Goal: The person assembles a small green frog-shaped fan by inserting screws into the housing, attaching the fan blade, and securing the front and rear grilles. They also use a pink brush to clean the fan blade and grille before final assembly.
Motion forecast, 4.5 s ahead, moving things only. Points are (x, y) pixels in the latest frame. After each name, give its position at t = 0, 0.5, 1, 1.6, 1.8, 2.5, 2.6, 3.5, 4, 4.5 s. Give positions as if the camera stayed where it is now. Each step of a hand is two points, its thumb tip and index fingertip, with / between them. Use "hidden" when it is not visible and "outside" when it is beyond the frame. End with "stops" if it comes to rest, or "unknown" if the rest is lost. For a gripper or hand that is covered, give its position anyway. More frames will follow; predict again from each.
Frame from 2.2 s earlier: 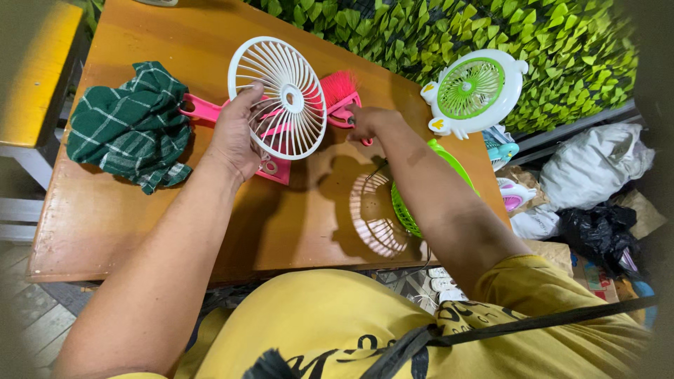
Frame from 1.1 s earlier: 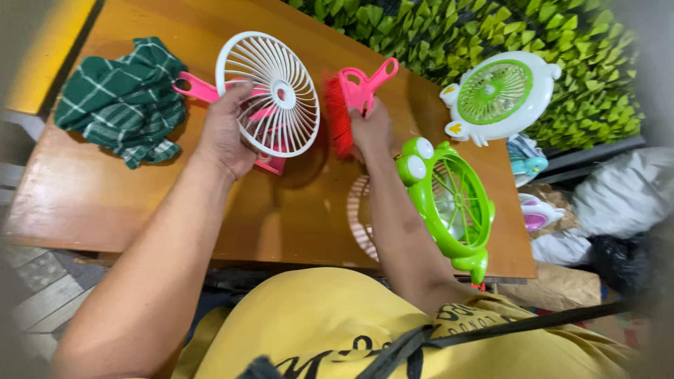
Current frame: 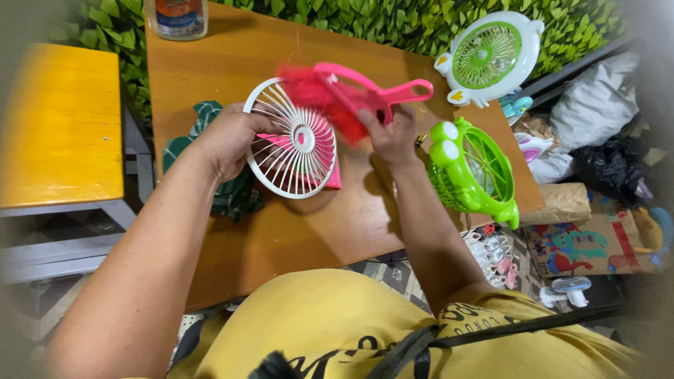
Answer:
white round fan grille: (294, 138) (278, 109) (296, 101) (268, 100) (281, 113) (257, 90) (258, 81) (246, 62) (253, 64) (253, 58)
pink hand brush with red bristles: (342, 98) (346, 91) (357, 61) (324, 90) (350, 71) (313, 83) (324, 73) (309, 111) (309, 88) (338, 82)
left hand: (275, 123)/(283, 114) (270, 112)/(275, 95) (260, 67)/(282, 80) (242, 66)/(257, 86) (246, 71)/(256, 97) (233, 64)/(255, 80) (230, 65)/(252, 74) (205, 56)/(228, 46) (207, 55)/(232, 53) (203, 49)/(233, 48)
right hand: (365, 105)/(370, 91) (363, 101)/(371, 83) (363, 82)/(375, 59) (346, 96)/(354, 77) (358, 90)/(364, 73) (324, 97)/(328, 85) (329, 94)/(333, 79) (330, 116)/(329, 101) (327, 112)/(323, 97) (350, 101)/(350, 86)

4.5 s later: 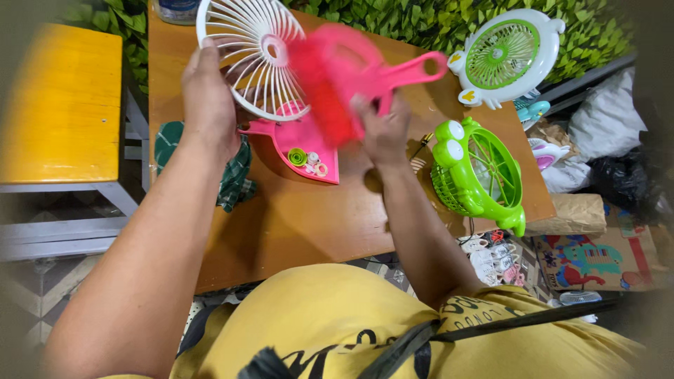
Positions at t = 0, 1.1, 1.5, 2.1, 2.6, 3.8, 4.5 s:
white round fan grille: (260, 53) (257, 61) (252, 70) (269, 91) (264, 93) (237, 58) (225, 49)
pink hand brush with red bristles: (345, 81) (347, 86) (358, 71) (354, 58) (357, 53) (320, 101) (317, 91)
left hand: (209, 42)/(240, 42) (219, 49)/(222, 36) (219, 57)/(223, 48) (229, 66)/(236, 58) (236, 67)/(243, 59) (206, 43)/(209, 32) (201, 55)/(192, 34)
right hand: (356, 101)/(358, 86) (351, 103)/(359, 84) (360, 87)/(369, 70) (359, 81)/(364, 59) (355, 77)/(366, 51) (338, 106)/(341, 91) (333, 107)/(339, 101)

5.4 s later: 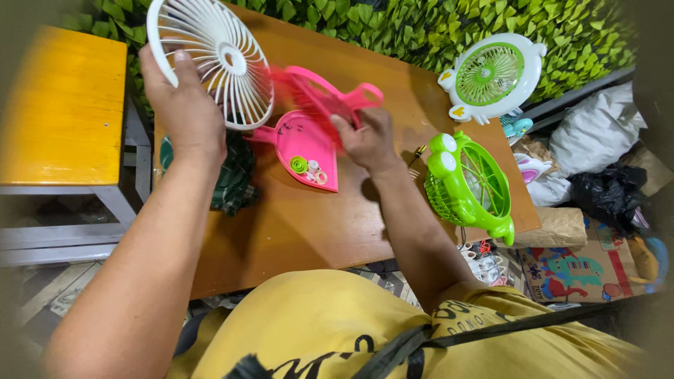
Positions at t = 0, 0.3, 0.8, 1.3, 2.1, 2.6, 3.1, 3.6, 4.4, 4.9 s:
white round fan grille: (216, 58) (217, 68) (241, 79) (252, 96) (253, 57) (255, 63) (237, 78) (261, 96) (260, 74) (259, 72)
pink hand brush with red bristles: (321, 100) (319, 112) (298, 104) (308, 71) (295, 86) (302, 105) (327, 82) (314, 90) (330, 67) (288, 118)
left hand: (187, 54)/(184, 39) (190, 59)/(189, 44) (228, 62)/(228, 52) (224, 55)/(240, 49) (216, 60)/(232, 50) (211, 61)/(230, 53) (228, 63)/(253, 69) (236, 65)/(281, 67) (222, 56)/(245, 54) (191, 57)/(261, 54)
right hand: (332, 119)/(331, 105) (333, 121)/(331, 104) (321, 109)/(323, 110) (328, 88)/(330, 82) (307, 107)/(307, 94) (326, 120)/(326, 106) (334, 99)/(347, 80) (330, 108)/(333, 93) (333, 96)/(334, 85) (316, 110)/(317, 90)

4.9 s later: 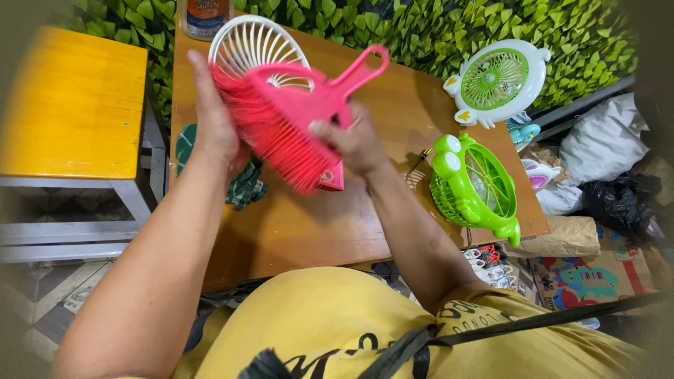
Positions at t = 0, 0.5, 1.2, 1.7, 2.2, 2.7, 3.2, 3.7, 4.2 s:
white round fan grille: (260, 69) (252, 54) (257, 70) (249, 68) (260, 92) (224, 59) (292, 51) (426, 115) (354, 106)
pink hand brush with red bristles: (290, 116) (286, 101) (332, 89) (334, 78) (327, 61) (355, 71) (359, 92) (379, 76) (379, 76)
left hand: (193, 55)/(263, 52) (178, 36)/(244, 29) (184, 41)/(246, 35) (183, 48)/(233, 40) (193, 56)/(242, 59) (164, 48)/(204, 21) (301, 73)/(289, 44) (427, 165)/(445, 112) (279, 118)/(275, 107)
right hand: (317, 107)/(318, 88) (316, 110)/(317, 98) (340, 107)/(346, 96) (337, 101)/(340, 93) (333, 89)/(336, 82) (368, 89)/(371, 80) (385, 94)/(374, 92) (459, 127)/(476, 98) (365, 131)/(382, 107)

